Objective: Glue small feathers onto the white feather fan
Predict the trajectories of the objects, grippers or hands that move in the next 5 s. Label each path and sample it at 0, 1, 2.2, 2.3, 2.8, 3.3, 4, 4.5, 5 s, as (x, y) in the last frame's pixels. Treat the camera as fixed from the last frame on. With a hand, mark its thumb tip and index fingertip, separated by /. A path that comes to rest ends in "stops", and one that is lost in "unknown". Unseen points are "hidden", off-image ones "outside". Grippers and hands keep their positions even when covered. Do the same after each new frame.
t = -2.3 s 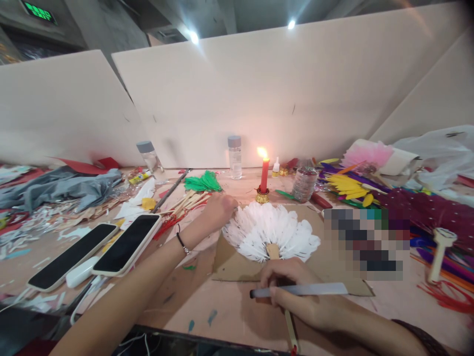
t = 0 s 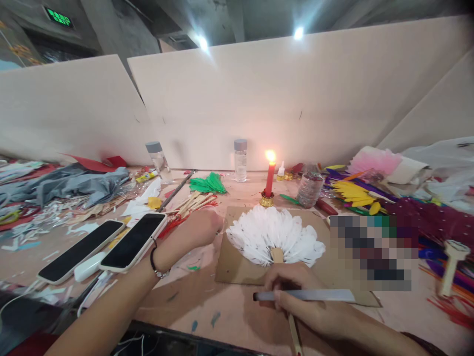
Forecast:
translucent glue stick with blackened tip: (304, 295) (319, 266) (325, 279) (325, 279) (327, 276) (323, 273) (328, 284) (334, 281) (331, 278)
teal-handled metal tweezers: hidden (258, 271) (260, 274) (260, 273) (259, 273) (260, 271) (260, 272) (253, 257) (255, 261)
left hand: (212, 229)/(215, 235) (266, 258)/(270, 265) (283, 268)/(279, 268) (282, 265)/(277, 268) (276, 260)/(273, 268) (279, 260)/(274, 273) (280, 262)/(281, 271) (281, 260)/(281, 263) (282, 262)/(281, 265)
right hand: (268, 291)/(270, 300) (276, 256)/(286, 249) (283, 267)/(290, 255) (282, 267)/(289, 256) (283, 257)/(291, 252) (279, 261)/(288, 253) (282, 265)/(290, 256) (286, 257)/(293, 253) (283, 254)/(293, 253)

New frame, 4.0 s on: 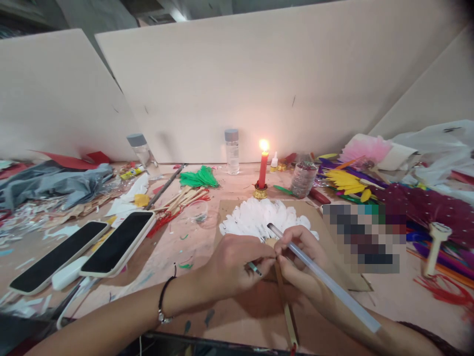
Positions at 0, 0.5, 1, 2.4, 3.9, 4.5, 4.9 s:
translucent glue stick with blackened tip: (322, 276) (328, 273) (326, 270) (318, 289) (337, 165) (340, 165) (326, 247)
teal-handled metal tweezers: (253, 268) (246, 253) (248, 257) (249, 256) (244, 247) (242, 245) (243, 242)
left hand: (274, 257)/(276, 265) (275, 254)/(275, 257) (276, 257)/(275, 260) (287, 267)/(277, 281) (268, 253)/(266, 265) (266, 245)/(256, 260) (265, 242)/(262, 253)
right hand: (276, 259)/(284, 249) (279, 251)/(287, 246) (276, 249)/(287, 246) (277, 269)/(281, 260) (315, 151)/(314, 149) (316, 150)/(317, 147) (275, 232)/(282, 226)

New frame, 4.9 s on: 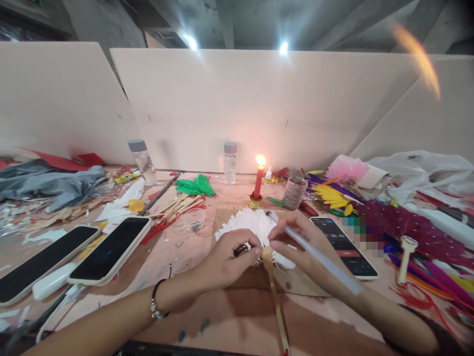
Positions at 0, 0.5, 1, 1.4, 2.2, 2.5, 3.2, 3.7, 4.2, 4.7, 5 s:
translucent glue stick with blackened tip: (315, 254) (306, 285) (307, 273) (311, 269) (308, 288) (314, 280) (315, 267) (314, 266) (309, 262) stops
left hand: (262, 250)/(258, 261) (270, 259)/(266, 269) (267, 254)/(263, 265) (265, 254)/(263, 265) (272, 259)/(264, 270) (271, 252)/(275, 266) (264, 257)/(266, 261) (260, 262)/(267, 264) (261, 261)/(272, 257) stops
right hand: (271, 241)/(277, 234) (271, 259)/(271, 260) (270, 256)/(273, 248) (276, 249)/(279, 247) (270, 264)/(270, 258) (274, 254)/(278, 250) (270, 252)/(282, 245) stops

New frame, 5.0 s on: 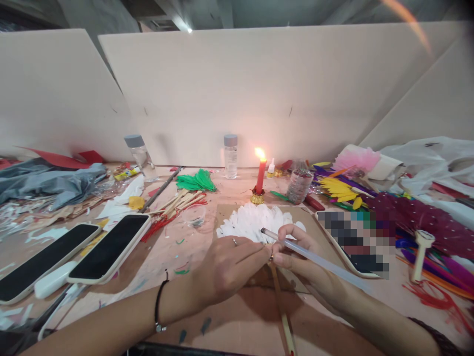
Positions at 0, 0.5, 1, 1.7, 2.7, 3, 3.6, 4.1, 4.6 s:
translucent glue stick with blackened tip: (315, 259) (316, 256) (319, 213) (301, 154) (290, 163) (327, 213) (346, 269) (342, 270) (342, 273)
teal-handled metal tweezers: hidden hidden (250, 249) (247, 250) (252, 249) (258, 255) (268, 275) stops
left hand: (265, 262)/(275, 257) (262, 252)/(269, 255) (260, 233)/(262, 240) (258, 233)/(256, 241) (256, 229)/(257, 238) (262, 232)/(264, 244) (272, 260)/(278, 263) stops
right hand: (273, 255)/(283, 245) (274, 248)/(283, 242) (293, 194)/(290, 200) (276, 151)/(282, 150) (285, 156)/(287, 161) (293, 206)/(296, 209) (291, 257)/(300, 250) (289, 261)/(299, 253) (288, 261)/(298, 253)

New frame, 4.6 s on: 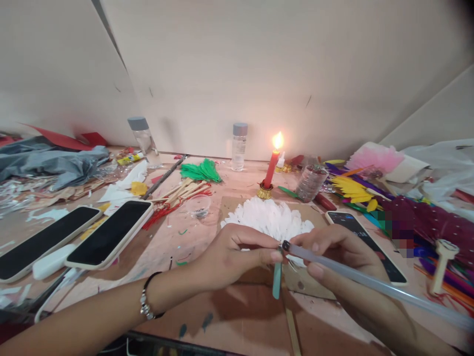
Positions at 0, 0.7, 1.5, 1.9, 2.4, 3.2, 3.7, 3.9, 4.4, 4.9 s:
translucent glue stick with blackened tip: (374, 285) (369, 281) (367, 281) (366, 281) (371, 266) (331, 323) stops
teal-handled metal tweezers: (278, 276) (273, 272) (268, 270) (267, 269) hidden hidden hidden hidden hidden hidden
left hand: (285, 257)/(288, 261) (284, 252)/(287, 261) (284, 253)/(286, 263) (282, 252)/(287, 259) (263, 227)/(266, 229) (249, 221)/(250, 226) (247, 221)/(254, 226) (247, 221)/(253, 227) (247, 224)/(253, 229) (247, 224)/(251, 233)
right hand: (305, 264)/(317, 256) (306, 266)/(317, 261) (305, 257)/(314, 254) (305, 262)/(315, 262) (303, 236)/(312, 239) (294, 327)/(279, 334) (291, 327)/(280, 328) (288, 323)/(279, 327) (292, 329)/(283, 324) (291, 323)/(278, 325)

